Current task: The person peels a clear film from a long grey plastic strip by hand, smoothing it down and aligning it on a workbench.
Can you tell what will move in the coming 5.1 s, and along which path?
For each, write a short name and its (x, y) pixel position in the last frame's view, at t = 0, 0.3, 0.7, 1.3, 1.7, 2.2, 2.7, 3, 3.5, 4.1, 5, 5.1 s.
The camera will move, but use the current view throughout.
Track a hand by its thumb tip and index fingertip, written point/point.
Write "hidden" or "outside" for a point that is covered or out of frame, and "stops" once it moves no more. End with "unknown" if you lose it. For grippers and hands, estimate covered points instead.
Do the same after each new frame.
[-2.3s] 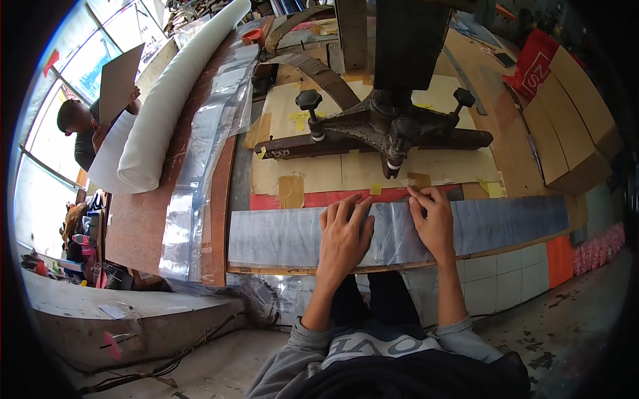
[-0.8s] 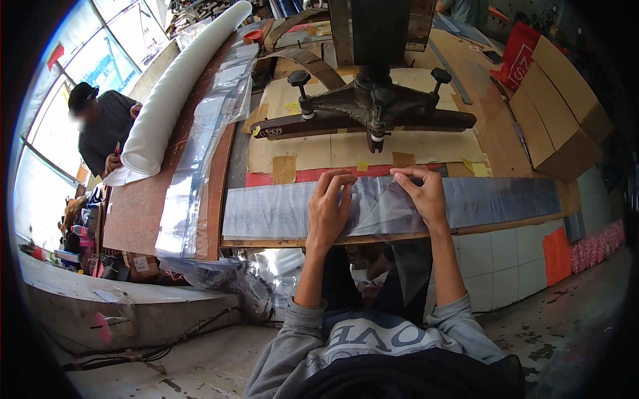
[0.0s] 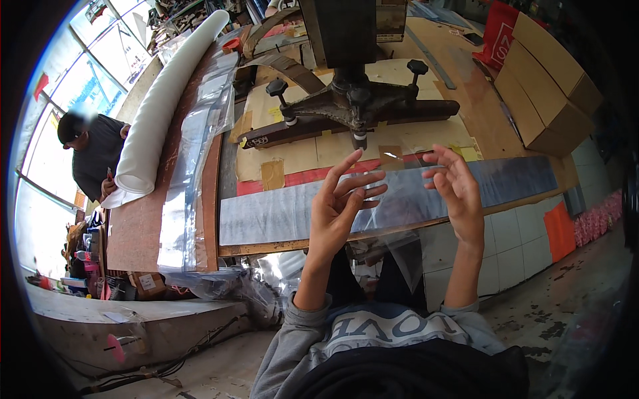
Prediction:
clear plastic film: (401, 204) (400, 206) (392, 205) (391, 208) (389, 208) (387, 210) (382, 209) (374, 208) (371, 203) stops
left hand: (364, 188)/(353, 153) (363, 188)/(354, 150) (349, 183)/(351, 176) (348, 194)/(354, 182) (342, 192)/(336, 170) (343, 197)/(331, 171) (340, 192)/(331, 187) (337, 183)/(335, 179) (337, 160)/(335, 155) (336, 156)/(339, 147) (341, 164)/(340, 147) (343, 163)/(340, 145)
right hand: (433, 174)/(433, 146) (422, 166)/(429, 129) (419, 169)/(417, 158) (435, 165)/(416, 166) (430, 167)/(418, 145) (413, 175)/(419, 152) (406, 168)/(412, 164) (390, 167)/(390, 165) (382, 152)/(383, 150) (378, 134)/(378, 133) (373, 177)/(386, 167) (371, 179)/(387, 164)

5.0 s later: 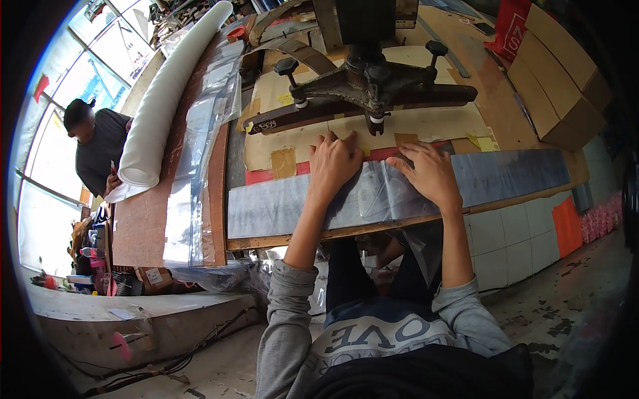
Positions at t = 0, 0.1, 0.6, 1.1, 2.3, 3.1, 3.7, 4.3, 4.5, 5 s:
left hand: (353, 151)/(352, 134) (356, 150)/(352, 132) (360, 152)/(350, 130) (358, 150)/(348, 130) (375, 166)/(368, 156) (375, 171)/(365, 154) stops
right hand: (388, 165)/(400, 154) (386, 167)/(401, 151) (396, 155)/(406, 137) (397, 148)/(406, 131) (393, 156)/(393, 143) (398, 159)/(390, 138) stops

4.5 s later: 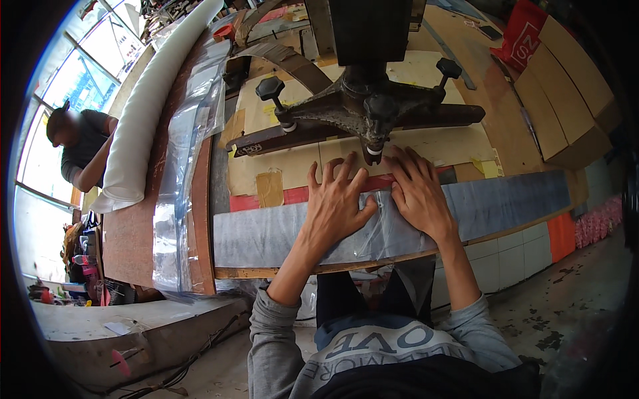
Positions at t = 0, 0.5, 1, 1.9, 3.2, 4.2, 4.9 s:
right hand: (396, 184)/(389, 157) (396, 182)/(389, 157) (395, 182)/(389, 156) (393, 180)/(389, 156) (388, 170)/(390, 149) (386, 169)/(392, 150) (392, 171)/(395, 162)

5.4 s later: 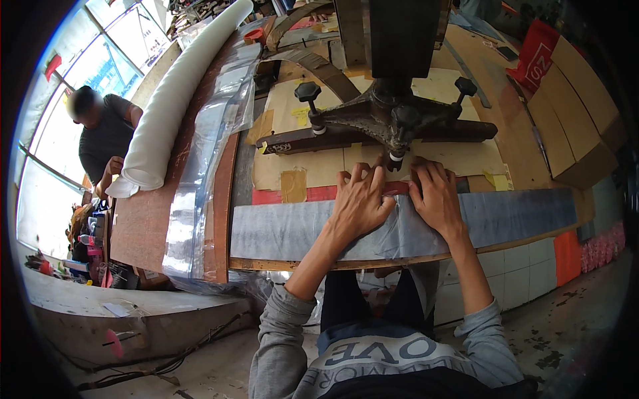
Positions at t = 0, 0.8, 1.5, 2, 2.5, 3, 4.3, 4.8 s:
left hand: (385, 199)/(381, 161) (383, 188)/(374, 159) (382, 189)/(374, 157) (380, 185)/(371, 157) (379, 183)/(372, 154) (379, 183)/(372, 157) (387, 213)/(381, 184) (384, 214)/(381, 188)
right hand: (412, 183)/(416, 171) (408, 176)/(412, 161) (405, 184)/(412, 168) (406, 180)/(412, 161) (409, 180)/(412, 160) (408, 180)/(411, 161) (405, 184)/(413, 175) (414, 201)/(423, 184)

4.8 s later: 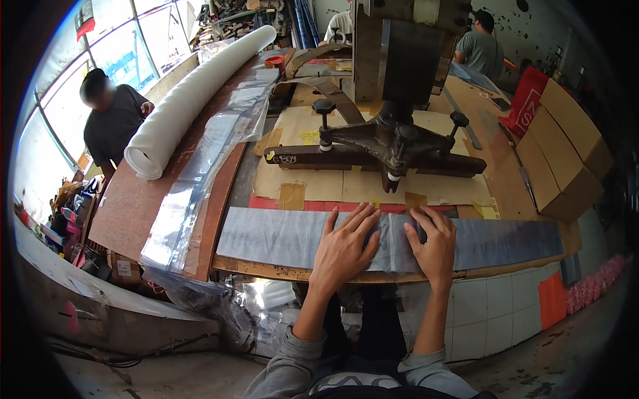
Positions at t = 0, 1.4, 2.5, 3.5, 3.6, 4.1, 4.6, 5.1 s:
clear plastic film: (393, 246) (391, 246) (390, 246) (393, 250) (392, 248) (393, 243) (395, 244) (420, 236)
left hand: (377, 234)/(376, 211) (372, 229)/(373, 212) (371, 230)/(374, 213) (374, 232)/(367, 211) (374, 232)/(367, 211) (368, 226)/(363, 208) (351, 209)/(356, 194) (395, 253)/(380, 197)

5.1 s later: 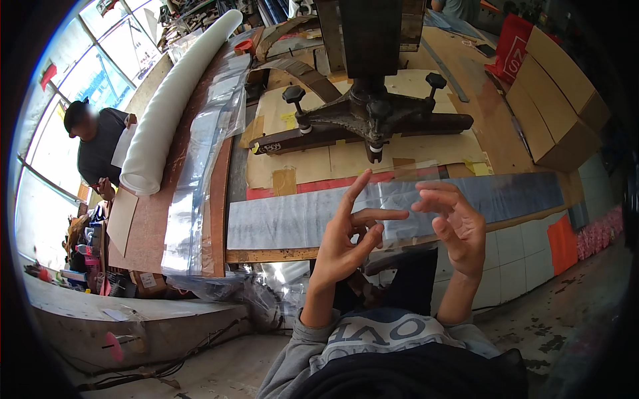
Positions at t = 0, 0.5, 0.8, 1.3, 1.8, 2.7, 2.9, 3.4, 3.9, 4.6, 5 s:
clear plastic film: (404, 207) (403, 220) (408, 232) (481, 253) hidden hidden hidden hidden hidden hidden hidden
left hand: (383, 226)/(361, 172) (376, 222)/(383, 200) (381, 231)/(393, 217) (336, 222)/(335, 205) (376, 199)/(370, 179) (371, 204)/(370, 183) (372, 208)/(373, 187) (369, 203)/(373, 179) (370, 201)/(368, 180) (370, 199)/(369, 180) (368, 198)/(360, 177)
right hand: (430, 222)/(422, 199) (432, 217)/(425, 198) (438, 206)/(439, 174) (501, 196)/(506, 192) (382, 194)/(385, 178) (383, 193)/(388, 182) (384, 194)/(389, 181) (382, 195)/(388, 181) (380, 196)/(383, 173) (383, 195)/(380, 181) (382, 196)/(376, 181)

